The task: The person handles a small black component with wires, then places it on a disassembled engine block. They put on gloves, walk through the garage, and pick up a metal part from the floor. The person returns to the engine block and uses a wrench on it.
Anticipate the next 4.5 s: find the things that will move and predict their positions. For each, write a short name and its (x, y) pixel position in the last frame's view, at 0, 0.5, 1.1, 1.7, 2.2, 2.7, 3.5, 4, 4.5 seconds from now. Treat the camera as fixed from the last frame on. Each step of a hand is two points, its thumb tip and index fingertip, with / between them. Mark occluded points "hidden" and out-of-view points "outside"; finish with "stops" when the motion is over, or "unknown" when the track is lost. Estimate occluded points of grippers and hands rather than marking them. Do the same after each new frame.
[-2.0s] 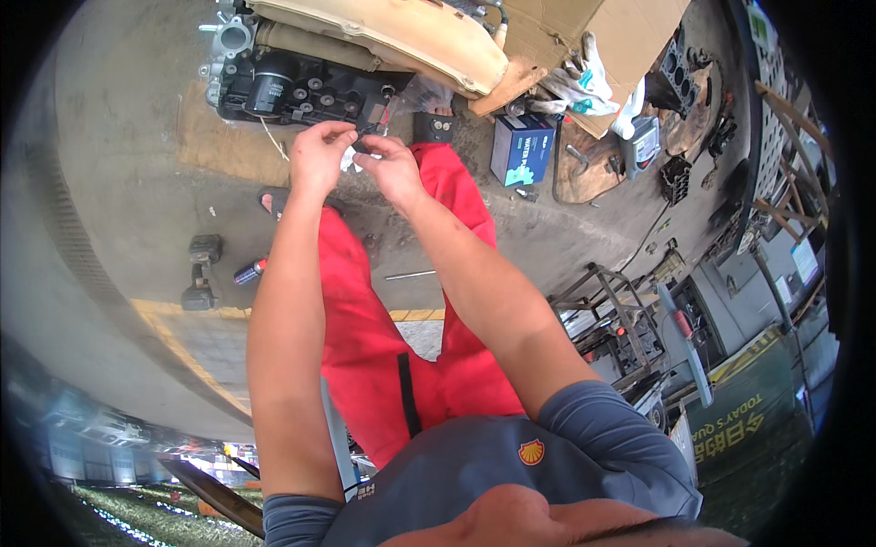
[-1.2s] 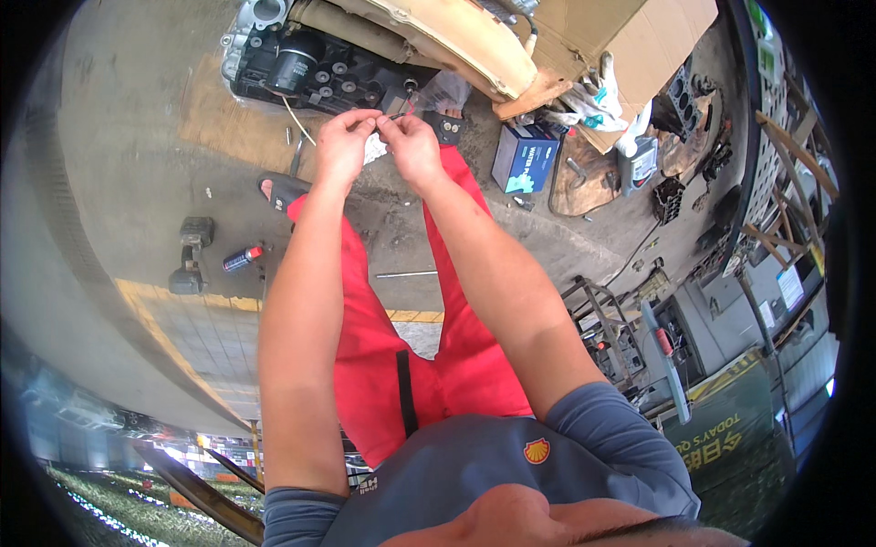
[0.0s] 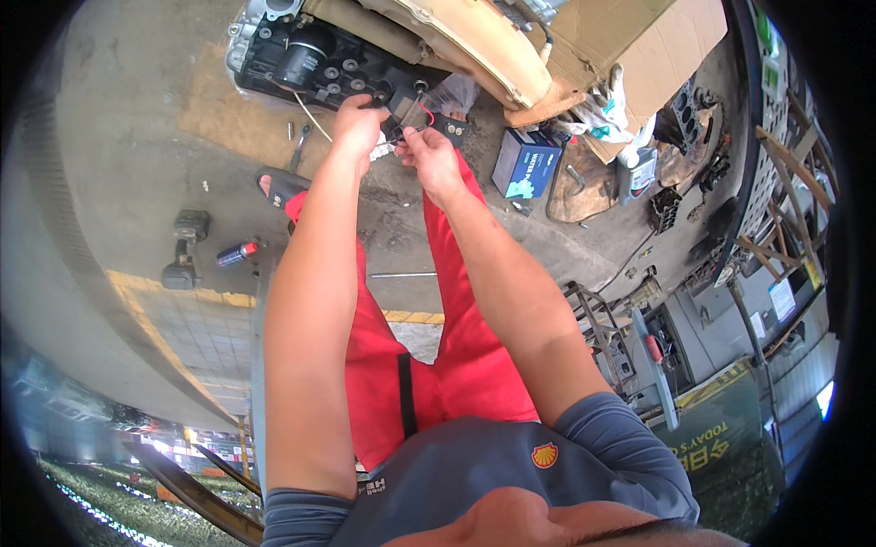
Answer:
roll of black electrical tape with orange core: (375, 103) (405, 138) (406, 151) (392, 125) (396, 126) (404, 131) (414, 136) (409, 135) (436, 131)
left hand: (387, 112)/(371, 98) (403, 167)/(390, 119) (384, 141)/(383, 124) (378, 120)/(375, 118) (380, 117)/(374, 119) (390, 110)/(377, 119) (393, 117)/(380, 129) (398, 124)/(377, 133) (413, 115)/(399, 121)
right hand: (403, 127)/(401, 141) (404, 115)/(400, 127) (404, 124)/(394, 122) (393, 144)/(391, 147) (394, 143)/(398, 138) (393, 141)/(407, 140) (395, 138)/(404, 120) (395, 134)/(394, 125) (428, 131)/(430, 126)

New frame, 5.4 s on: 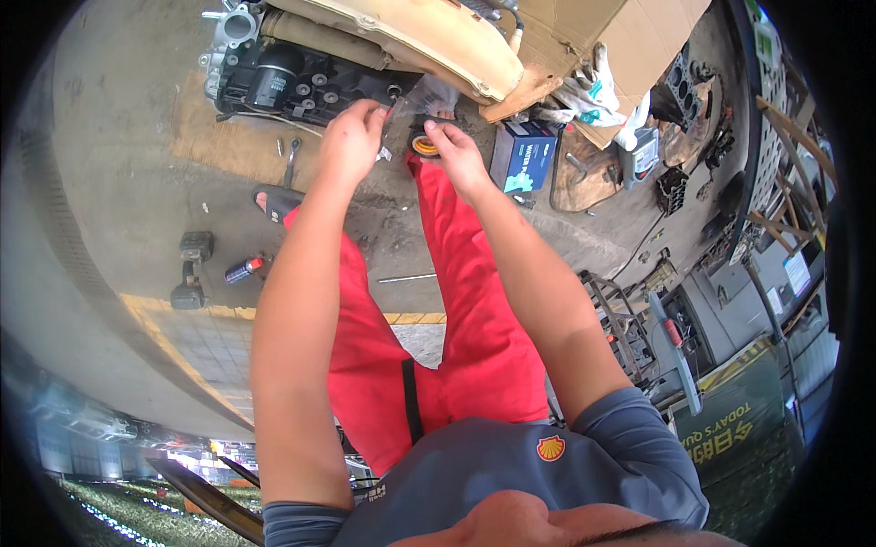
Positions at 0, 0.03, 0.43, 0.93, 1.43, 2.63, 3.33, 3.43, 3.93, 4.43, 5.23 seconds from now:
roll of black electrical tape with orange core: (424, 144) (423, 142) (407, 120) (409, 111) (410, 106) (386, 116) (360, 96) (363, 100) (374, 100) (369, 94) (412, 91)
left hand: (380, 112)/(372, 108) (385, 109)/(377, 107) (377, 100)/(383, 106) (381, 90)/(379, 105) (380, 97)/(379, 103) (379, 103)/(357, 104) (353, 93)/(344, 90) (378, 115)/(362, 97) (415, 129)/(398, 112) (410, 120)/(397, 107) (389, 113)/(392, 104)
right hand: (431, 125)/(421, 135) (428, 121)/(419, 131) (405, 97)/(404, 107) (401, 96)/(405, 104) (397, 106)/(405, 102) (384, 120)/(380, 118) (373, 101)/(371, 91) (378, 102)/(374, 86) (378, 95)/(379, 81) (383, 91)/(383, 76) (424, 96)/(419, 97)

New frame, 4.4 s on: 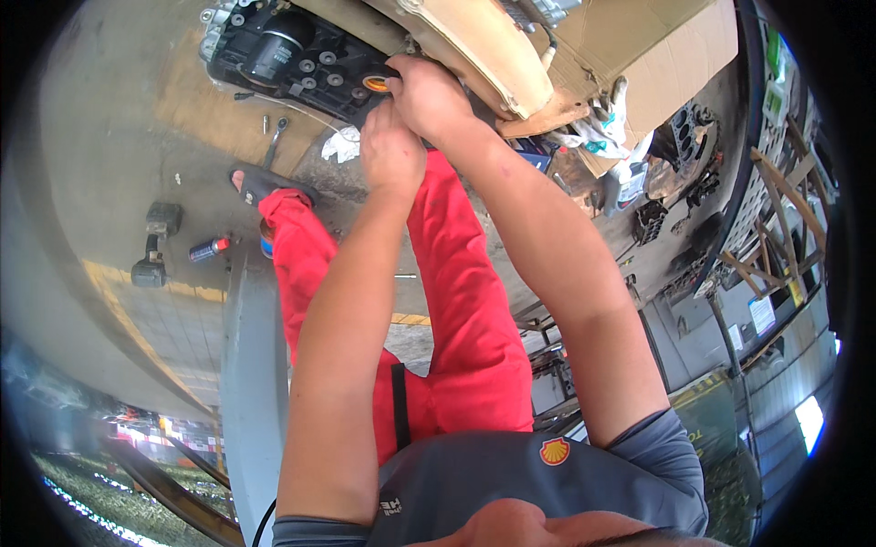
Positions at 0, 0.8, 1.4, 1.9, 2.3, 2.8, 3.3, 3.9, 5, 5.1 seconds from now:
roll of black electrical tape with orange core: (378, 82) (422, 87) (426, 98) (397, 117) (379, 100) (445, 102) (412, 114) (420, 116) (616, 170) (621, 159)
left hand: (415, 118)/(404, 102) (395, 106)/(399, 98) (397, 111)/(401, 97) (377, 109)/(384, 100) (369, 96)/(375, 78) (429, 93)/(441, 81) (407, 94)/(390, 95) (406, 97)/(388, 101) (379, 99)/(368, 100) (386, 99)/(376, 102)
right hand: (394, 82)/(396, 66) (435, 95)/(428, 95) (435, 109)/(436, 104) (385, 127)/(381, 126) (402, 133)/(402, 130) (419, 106)/(421, 98) (405, 116)/(398, 113) (405, 117)/(403, 111) (621, 155)/(621, 146) (643, 124)/(649, 118)

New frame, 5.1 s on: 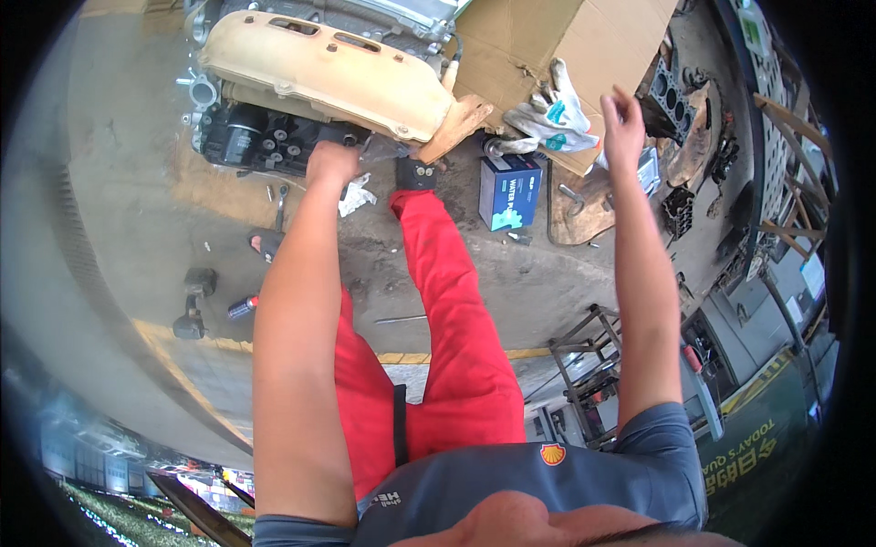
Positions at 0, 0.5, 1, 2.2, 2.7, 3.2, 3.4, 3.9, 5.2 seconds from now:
roll of black electrical tape with orange core: (588, 147) (598, 87) (598, 87) (598, 87) hidden hidden hidden hidden hidden
white work glove with teal logo: (561, 107) (561, 115) (558, 153) (152, 527) (66, 445) hidden hidden hidden hidden
white work glove with teal logo: (550, 139) (531, 139) (532, 170) outside (70, 464) hidden hidden hidden hidden
left hand: (352, 155)/(347, 158) (351, 163)/(347, 152) (357, 146)/(357, 143) (199, 529)/(163, 490) (82, 452)/(81, 440) unknown
right hand: (603, 101)/(611, 94) (551, 137)/(583, 109) (552, 167)/(576, 148) outside/(170, 529) unknown

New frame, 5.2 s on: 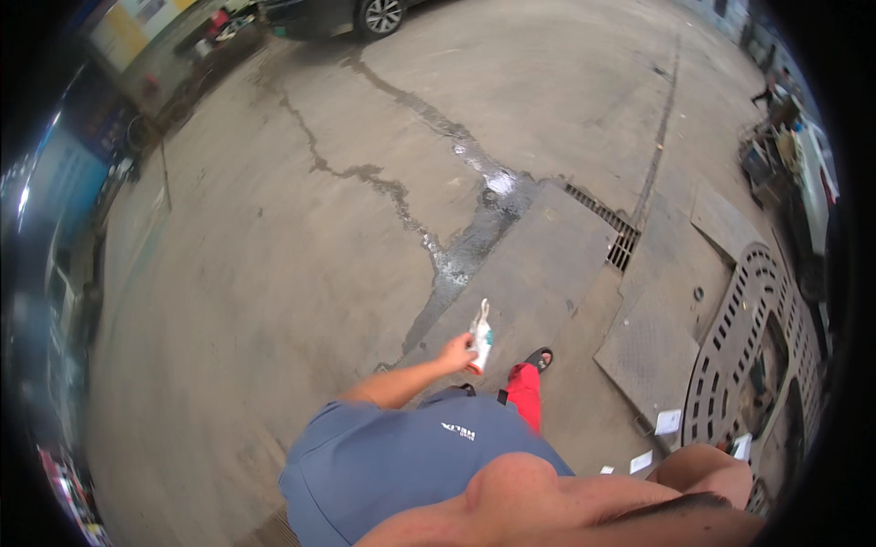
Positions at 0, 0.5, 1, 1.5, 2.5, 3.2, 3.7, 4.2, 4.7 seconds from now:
white work glove with teal logo: (480, 338) (444, 333) (510, 197) (544, 170) (630, 69) (678, 79) (680, 70) (663, 52) (660, 38)
white work glove with teal logo: (480, 343) (447, 337) (511, 200) (545, 172) (630, 71) (676, 78) (680, 70) (665, 53) (664, 38)
left hand: (482, 355)/(478, 346) (454, 340)/(446, 343) (509, 206)/(505, 208) (541, 171)/(535, 172) (628, 70)/(628, 71) (667, 71)/(666, 72) (675, 64)/(680, 66) (660, 51)/(661, 53) (658, 42)/(660, 43)
right hand: outside (817, 229)/(802, 233) (715, 57)/(713, 48) (729, 43)/(725, 39) (667, 69)/(666, 74) (677, 77)/(678, 80) (681, 73)/(680, 73) (660, 50)/(659, 51) (659, 35)/(659, 37)

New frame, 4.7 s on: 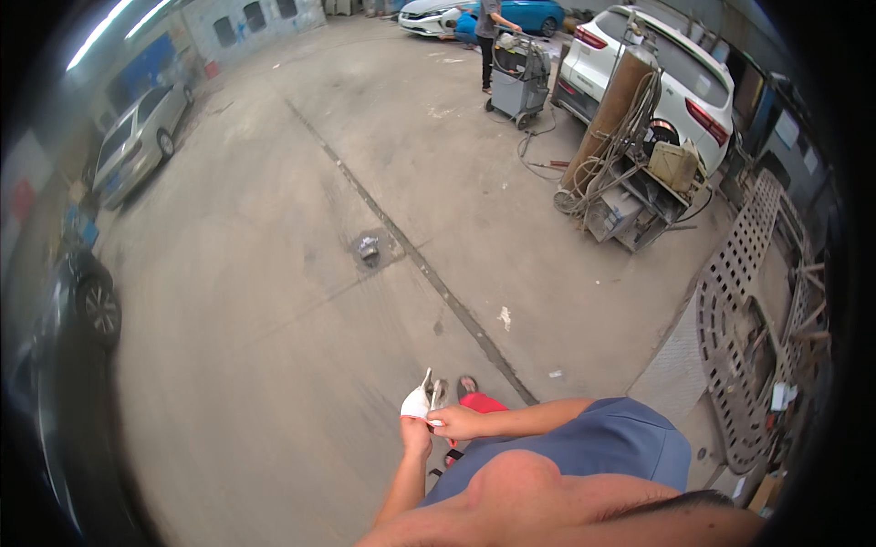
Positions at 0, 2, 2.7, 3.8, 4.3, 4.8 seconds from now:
white work glove with teal logo: (416, 399) (174, 167) (157, 161) hidden hidden hidden
white work glove with teal logo: (438, 401) (181, 159) (162, 155) (175, 163) (147, 175) (133, 182)
left hand: (424, 412)/(425, 402) (176, 160)/(185, 157) (157, 161)/(157, 165) (150, 212)/(153, 212) (124, 206)/(125, 211) (114, 207)/(115, 209)
right hand: (433, 431)/(433, 429) (179, 169)/(179, 170) (164, 154)/(164, 155) (172, 168)/(174, 168) (151, 168)/(153, 167) (132, 183)/(134, 183)

